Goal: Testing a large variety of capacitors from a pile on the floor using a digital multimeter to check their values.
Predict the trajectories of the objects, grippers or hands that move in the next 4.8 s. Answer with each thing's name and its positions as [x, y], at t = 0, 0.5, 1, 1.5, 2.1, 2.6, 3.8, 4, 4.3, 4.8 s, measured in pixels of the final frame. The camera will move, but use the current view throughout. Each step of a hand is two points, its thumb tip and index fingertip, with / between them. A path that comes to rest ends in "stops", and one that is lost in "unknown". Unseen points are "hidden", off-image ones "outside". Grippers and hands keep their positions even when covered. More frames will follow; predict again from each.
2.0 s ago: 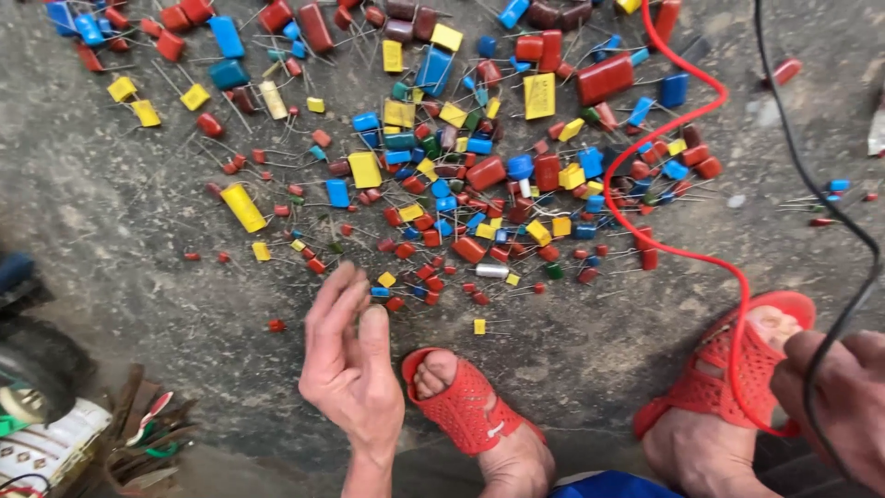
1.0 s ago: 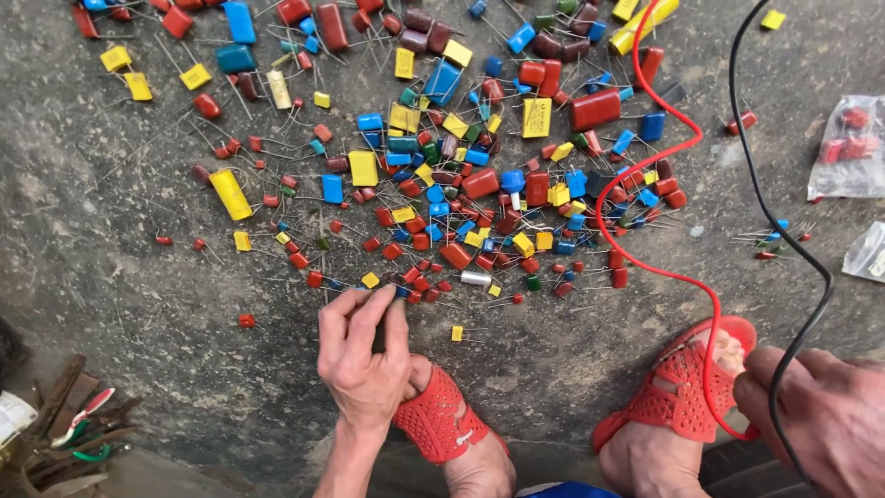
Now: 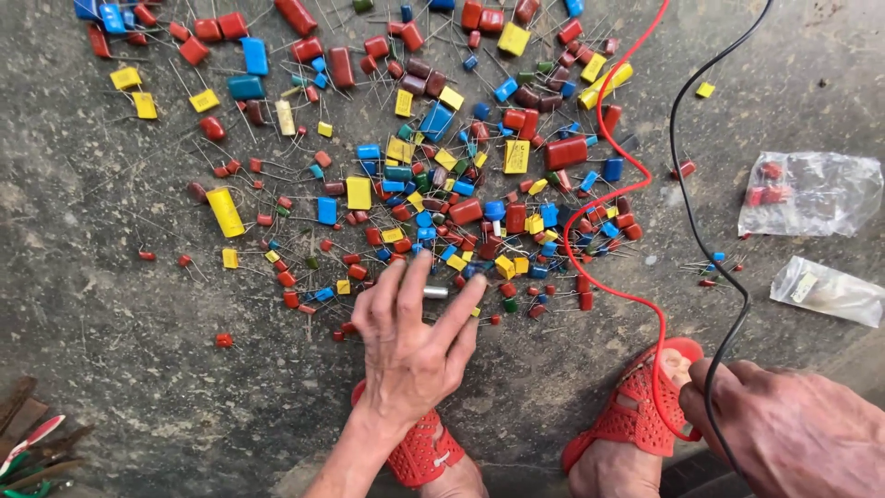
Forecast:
red and black multimeter probes: [701, 432] [697, 427] [694, 424] [699, 420] [693, 414] [689, 413] [689, 413] [691, 413] [701, 413] [712, 405]
small red capacitor: hidden hidden hidden hidden hidden [441, 225] [398, 261] [397, 269] [408, 273] hidden
left hand: [474, 317]/[470, 278] [425, 281]/[414, 267] [468, 270]/[464, 251] [447, 304]/[440, 295] [453, 253]/[436, 231] [444, 232]/[425, 218] [392, 262]/[400, 256] [391, 269]/[393, 272] [400, 271]/[408, 272] [384, 268]/[378, 244]
right hand: [709, 422]/[706, 406] [708, 416]/[705, 400] [721, 416]/[709, 400] [688, 399]/[705, 387] [686, 388]/[706, 382] [707, 396]/[705, 389] [697, 387]/[700, 378] [704, 390]/[703, 383] [711, 403]/[714, 389] [722, 397]/[715, 393]

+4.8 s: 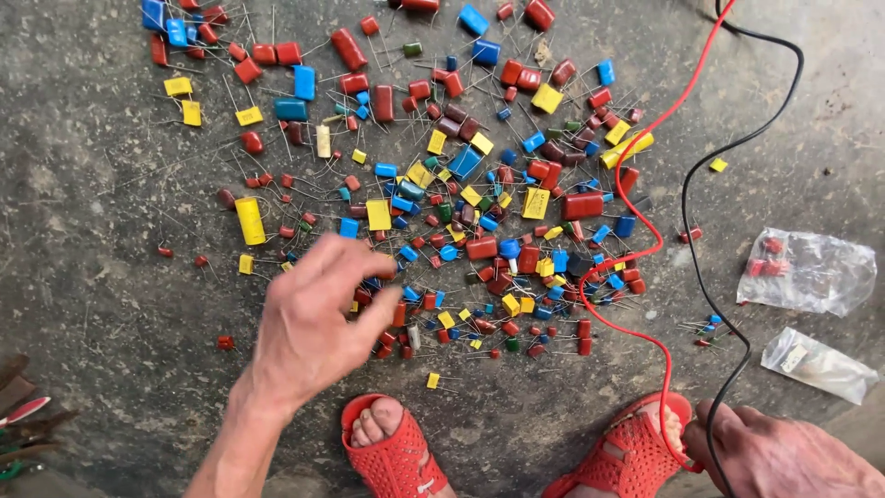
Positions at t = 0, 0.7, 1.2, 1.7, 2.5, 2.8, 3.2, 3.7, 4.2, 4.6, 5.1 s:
red and black multimeter probes: [698, 463] [699, 459] [701, 457] [702, 458] [700, 456] [693, 451] [684, 443] [677, 437] [669, 435] [666, 432] [679, 445]
small red-brown capacitor: [430, 300] [427, 299] [432, 345] [433, 369] [430, 366] hidden hidden hidden hidden hidden hidden
left hand: [403, 294]/[400, 270] [425, 305]/[425, 287] [425, 352]/[433, 347] [415, 381]/[434, 375] [429, 373]/[440, 366] [395, 295]/[397, 257] [481, 350]/[475, 300] [479, 337]/[488, 320] [472, 321]/[478, 296] [415, 296]/[415, 280] [465, 318]/[451, 285]
right hand: [709, 456]/[702, 452] [709, 448]/[694, 435] [698, 448]/[701, 449] [702, 455]/[689, 450] [712, 447]/[681, 437] [699, 439]/[693, 439] [694, 432]/[705, 433] [682, 419]/[701, 424] [670, 427]/[687, 431] [690, 431]/[681, 426] [715, 443]/[702, 441]

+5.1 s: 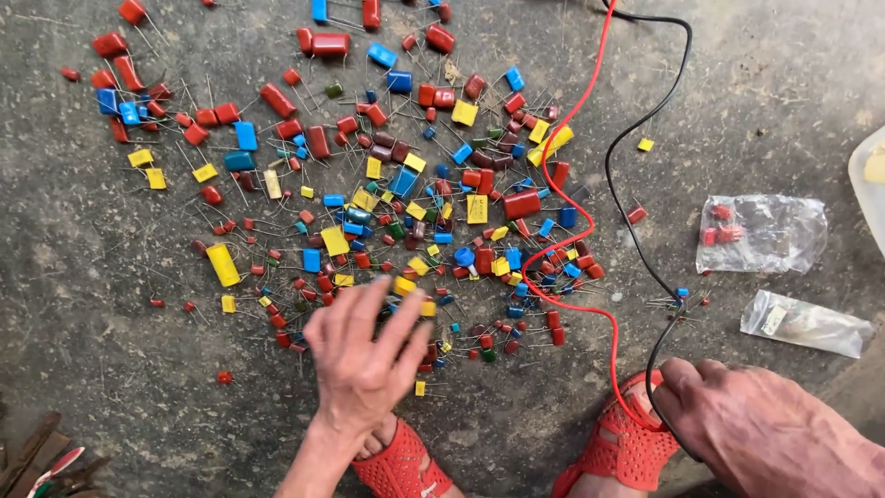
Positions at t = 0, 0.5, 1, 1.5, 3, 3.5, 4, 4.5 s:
red and black multimeter probes: [665, 419] [666, 424] [673, 437] [673, 439] [660, 437] [659, 436] [686, 485] [621, 433]
small dark teal capacitor: hidden hidden hidden hidden [422, 344] [413, 364] [447, 385] [501, 412]
left hand: [428, 324]/[408, 296] [455, 311]/[431, 299] [440, 317]/[429, 315] [424, 311]/[419, 303] [428, 357]/[430, 325] [420, 374]/[426, 349] [448, 398]/[462, 378] [489, 417]/[506, 387]
right hand: [698, 413]/[687, 412] [699, 419]/[690, 417] [702, 429]/[693, 425] [702, 430]/[693, 427] [689, 426]/[688, 421] [689, 430]/[671, 418] outside/[595, 489] [595, 438]/[554, 422]

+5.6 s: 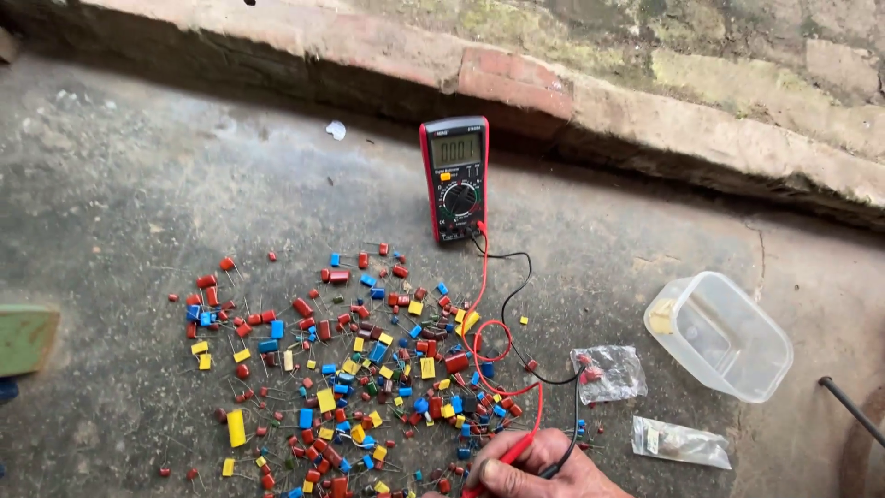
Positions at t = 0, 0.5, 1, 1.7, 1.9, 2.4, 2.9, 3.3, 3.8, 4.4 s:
red and black multimeter probes: [512, 463] [522, 458] [526, 454] [538, 466] [537, 457] [533, 450] [534, 449] [517, 451] [523, 460] [527, 470]
small blue capacitor: hidden hidden hidden hidden hidden hidden hidden [380, 402] [368, 416] [342, 437]
right hand: [482, 468]/[475, 484] [485, 463]/[476, 479] [506, 446]/[497, 466] [513, 471]/[521, 488] [510, 463]/[518, 478] [508, 457]/[512, 471] [508, 455]/[510, 471] [492, 457]/[491, 473] [498, 467]/[495, 484] [502, 480]/[504, 496]

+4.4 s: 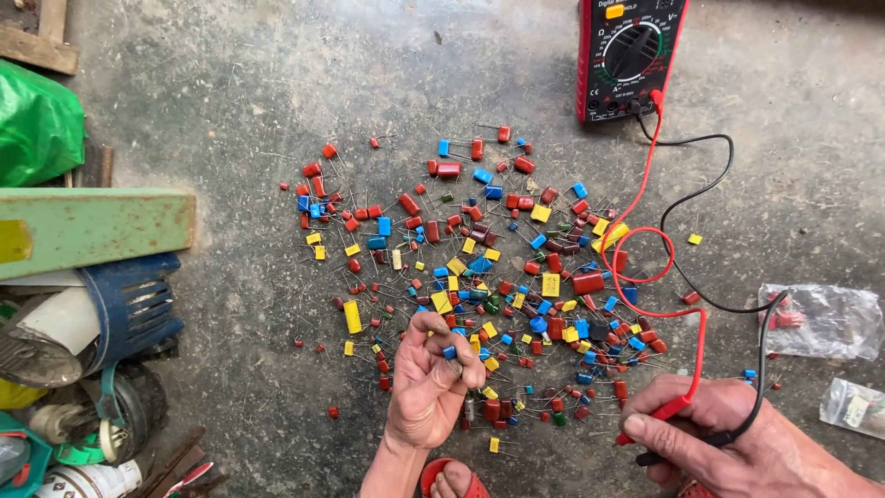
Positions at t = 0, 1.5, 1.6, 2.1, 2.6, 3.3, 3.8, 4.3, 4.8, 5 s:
red and black multimeter probes: [669, 427] [659, 426] [659, 425] [658, 423] [656, 423] [626, 437] [626, 444] [621, 456] stops
small blue capacitor: [449, 353] [460, 362] [463, 369] [475, 401] [493, 387] [560, 423] [566, 430] stops
left hand: [454, 359]/[443, 331] [459, 372]/[455, 356] [464, 380]/[463, 363] [472, 406]/[480, 394] [491, 403]/[502, 373] [568, 432]/[569, 416] [563, 441]/[576, 414] [563, 439]/[583, 422] stops
right hand: [634, 431]/[632, 445] [625, 432]/[623, 442] [624, 430]/[622, 440] [627, 428]/[622, 446] [622, 427]/[621, 447] [588, 435]/[583, 451] [585, 448]/[589, 473] [581, 470]/[577, 484] stops

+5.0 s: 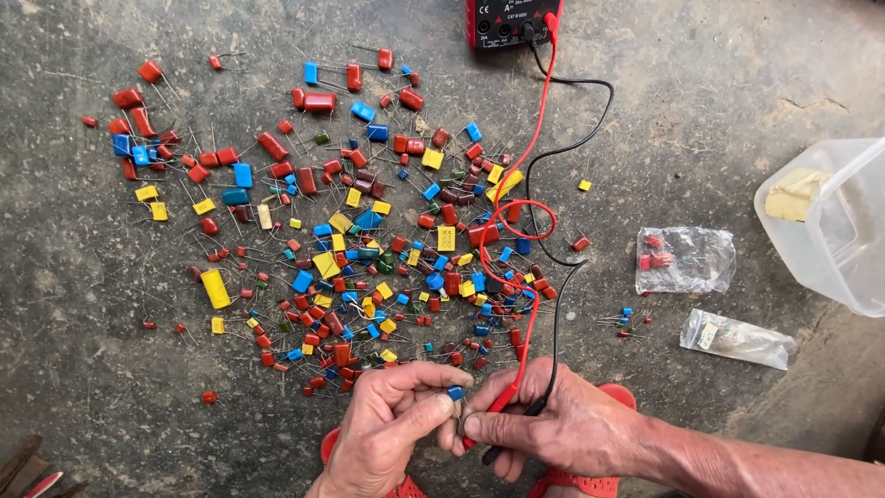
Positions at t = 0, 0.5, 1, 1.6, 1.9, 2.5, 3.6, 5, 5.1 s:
red and black multimeter probes: [505, 411] [505, 408] [507, 407] [506, 404] [507, 401] [509, 403] [508, 393] [489, 359] [489, 358]
right hand: [466, 429]/[464, 442] [465, 425]/[466, 441] [466, 424]/[464, 438] [467, 420]/[463, 436] [469, 417]/[467, 431] [470, 417]/[468, 429] [468, 405]/[470, 419] [469, 348]/[461, 363] [469, 346]/[462, 362]

